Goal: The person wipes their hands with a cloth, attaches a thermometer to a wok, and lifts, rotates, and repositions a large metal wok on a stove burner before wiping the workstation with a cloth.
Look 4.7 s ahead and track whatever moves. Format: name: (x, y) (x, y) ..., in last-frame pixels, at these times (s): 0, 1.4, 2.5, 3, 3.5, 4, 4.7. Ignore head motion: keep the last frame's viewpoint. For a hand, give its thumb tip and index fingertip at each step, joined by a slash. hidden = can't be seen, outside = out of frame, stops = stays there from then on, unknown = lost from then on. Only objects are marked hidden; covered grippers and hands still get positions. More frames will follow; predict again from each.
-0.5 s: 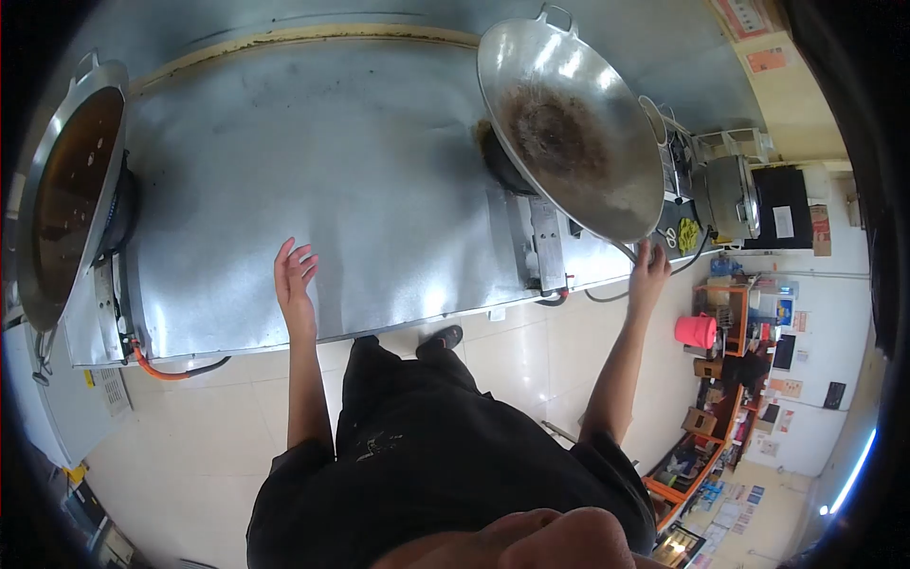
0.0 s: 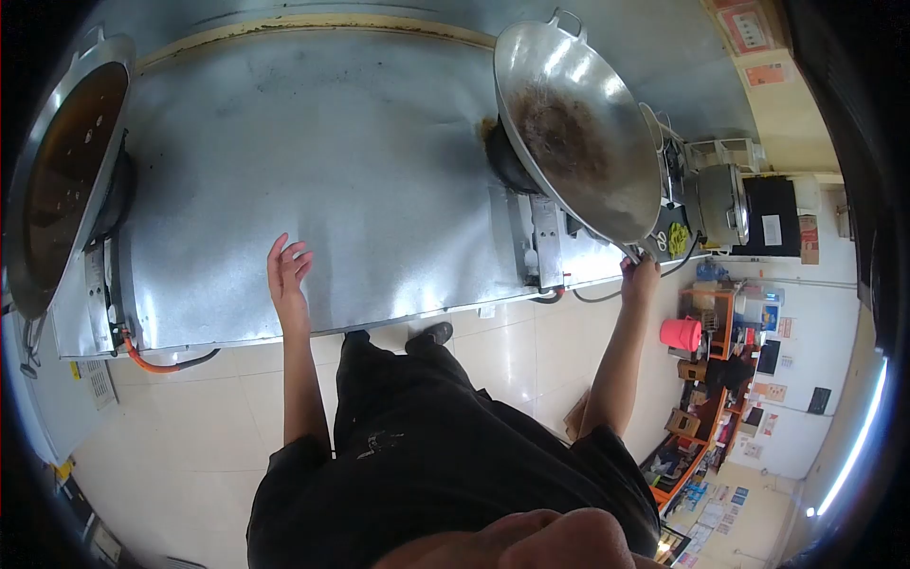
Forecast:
left hand: (284, 255)/(286, 237) (481, 215)/(497, 184) (502, 194)/(539, 175) (535, 370)/(557, 368) (615, 252)/(622, 236) (645, 256)/(647, 243) (644, 272)/(644, 268)
right hand: (645, 254)/(643, 247) (645, 250)/(644, 244) (651, 281)/(649, 272) (583, 350)/(575, 346) (547, 431)/(539, 430) (564, 440)/(559, 438) (672, 351)/(669, 343)

